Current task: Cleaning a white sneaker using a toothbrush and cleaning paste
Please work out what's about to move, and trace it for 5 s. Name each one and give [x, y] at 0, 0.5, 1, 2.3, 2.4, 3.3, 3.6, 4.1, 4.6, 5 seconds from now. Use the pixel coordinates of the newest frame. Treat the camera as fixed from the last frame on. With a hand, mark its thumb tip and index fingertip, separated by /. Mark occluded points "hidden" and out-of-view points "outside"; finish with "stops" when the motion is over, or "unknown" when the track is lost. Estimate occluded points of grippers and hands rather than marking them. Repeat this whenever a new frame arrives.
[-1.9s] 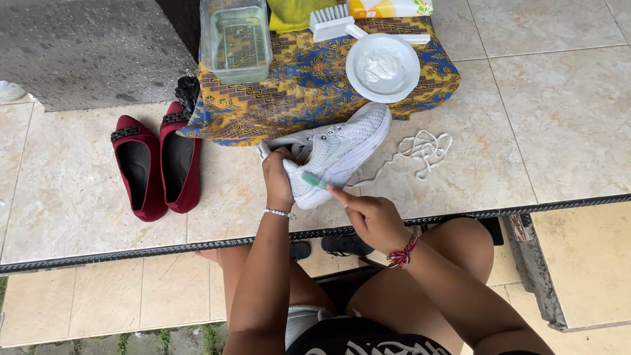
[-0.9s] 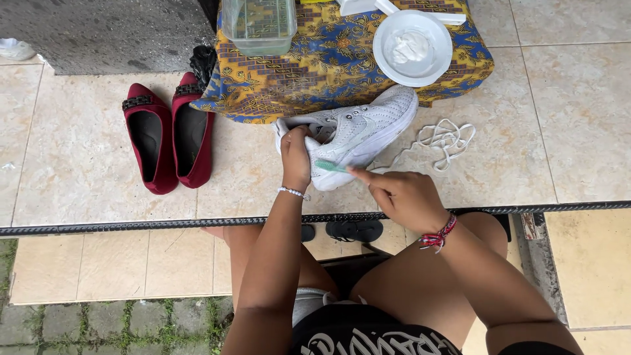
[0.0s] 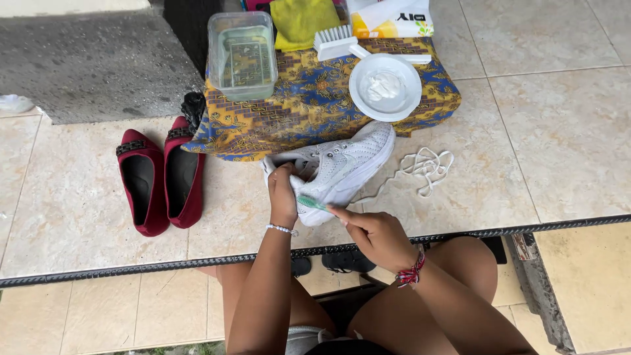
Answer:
green toothbrush: [326, 208] [332, 196] [362, 170] [343, 198] [383, 160] [354, 184] [347, 181] [365, 170] [381, 164] [379, 164]
right hand: [351, 222]/[331, 206] [356, 212]/[338, 195] [383, 196]/[364, 171] [368, 224]/[348, 202] [399, 188]/[384, 164] [375, 211]/[356, 187] [367, 210]/[350, 186] [381, 196]/[362, 173] [395, 188]/[378, 165] [395, 191]/[378, 167]

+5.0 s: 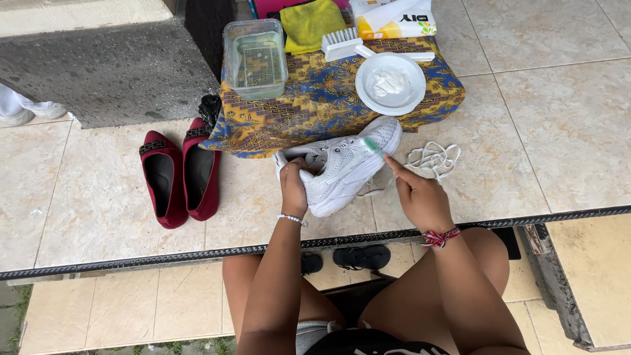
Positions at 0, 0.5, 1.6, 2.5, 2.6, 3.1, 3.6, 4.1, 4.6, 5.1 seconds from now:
green toothbrush: [383, 155] [362, 172] [382, 153] [341, 194] [359, 180] [337, 197] [341, 190] [340, 195] [334, 209] [344, 189]
right hand: [398, 180]/[381, 158] [383, 195]/[365, 175] [397, 175]/[381, 155] [365, 214]/[343, 194] [378, 201]/[357, 179] [360, 214]/[338, 196] [365, 208]/[342, 192] [363, 209]/[342, 195] [362, 218]/[338, 207] [371, 202]/[349, 190]

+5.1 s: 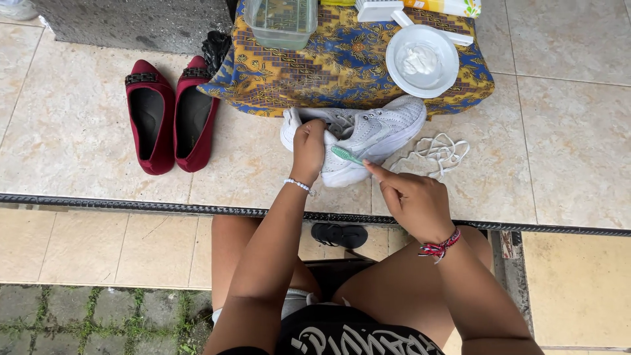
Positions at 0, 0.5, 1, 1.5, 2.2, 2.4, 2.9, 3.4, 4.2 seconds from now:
white sneaker: [371, 139] [391, 152] [393, 152] [389, 148] [377, 133] [367, 132] [375, 125] [373, 125] [380, 126]
green toothbrush: [363, 163] [403, 171] [407, 167] [384, 183] [430, 158] [425, 167] [395, 173] [391, 158] [414, 143]
left hand: [321, 127]/[322, 139] [373, 124]/[377, 142] [374, 119]/[375, 141] [362, 114]/[365, 135] [337, 101]/[352, 123] [339, 122]/[354, 126] [360, 144]/[364, 125] [363, 140]/[363, 130] [372, 137]/[372, 130]
right hand: [389, 181]/[368, 165] [421, 192]/[404, 172] [427, 187]/[411, 169] [405, 201]/[387, 187] [444, 176]/[435, 156] [437, 191]/[429, 168] [412, 194]/[399, 176] [409, 178]/[396, 160] [428, 164]/[417, 141]

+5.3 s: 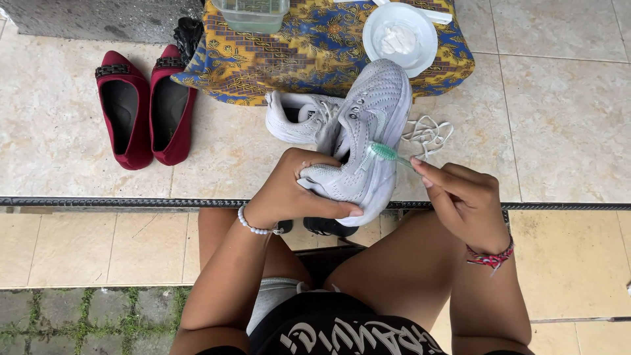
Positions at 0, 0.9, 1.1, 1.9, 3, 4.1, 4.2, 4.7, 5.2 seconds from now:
white sneaker: [365, 143] [356, 136] [349, 139] [346, 141] [338, 110] [330, 118] [336, 118] [330, 128] [320, 123]
green toothbrush: [409, 164] [366, 169] [397, 140] [364, 135] [347, 75] [266, 3] [272, 2] [334, 30] [352, 135]
left hand: [351, 209]/[333, 192] [325, 185]/[297, 184] [313, 181]/[287, 184] [315, 196]/[313, 186] [314, 141]/[315, 149] [297, 130]/[297, 119] [308, 134]/[306, 122] [330, 131]/[322, 137] [272, 96]/[294, 105]
right hand: [428, 176]/[411, 165] [382, 180]/[367, 165] [410, 159]/[399, 142] [369, 151]/[361, 132] [360, 94]/[354, 73] [280, 1]/[274, 11] [290, 1]/[279, 9] [355, 41]/[339, 30] [372, 149]/[356, 134]

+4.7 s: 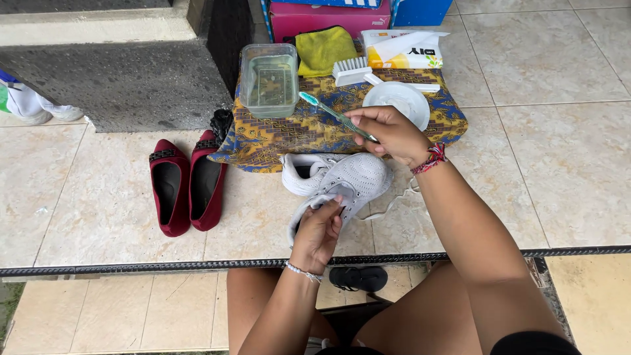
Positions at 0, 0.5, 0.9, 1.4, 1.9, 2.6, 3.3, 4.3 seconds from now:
white sneaker: [342, 192] [334, 186] [329, 190] [336, 182] [350, 181] stops
green toothbrush: [338, 116] [362, 196] [349, 193] [339, 212] [342, 228] [341, 223] [349, 218] [363, 199]
left hand: [342, 194]/[336, 200] [293, 168]/[311, 173] [296, 174]/[315, 180] [316, 190]/[325, 186] [327, 192]/[334, 192] stops
right hand: [355, 123]/[343, 115] [382, 207]/[366, 194] [365, 202]/[353, 194] [368, 218]/[344, 211] [368, 230]/[348, 230] [366, 231]/[343, 223] [376, 227]/[352, 220] [386, 214]/[363, 200]

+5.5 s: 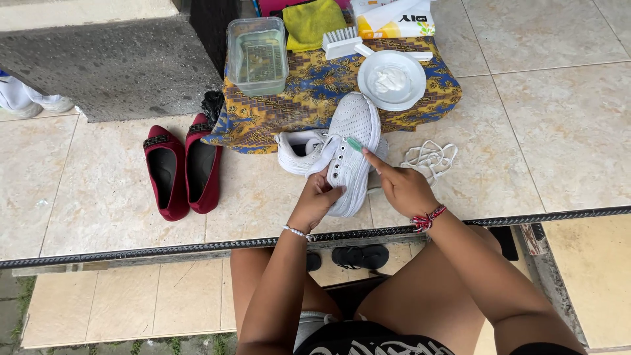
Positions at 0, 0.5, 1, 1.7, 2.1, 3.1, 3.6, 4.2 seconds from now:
green toothbrush: [364, 151] [347, 176] [353, 173] [348, 171] [337, 182] [353, 153] [408, 92] [409, 92]
left hand: [348, 186]/[347, 157] [346, 178]/[334, 158] [349, 176]/[343, 163] [348, 179]/[347, 168] [341, 170]/[342, 155] [351, 169]/[349, 154] stops
right hand: [383, 174]/[363, 152] [373, 195]/[347, 178] [382, 187]/[355, 173] [372, 193]/[349, 175] [363, 200]/[341, 182] [370, 178]/[356, 156] [417, 111]/[409, 99] [421, 110]/[412, 96]

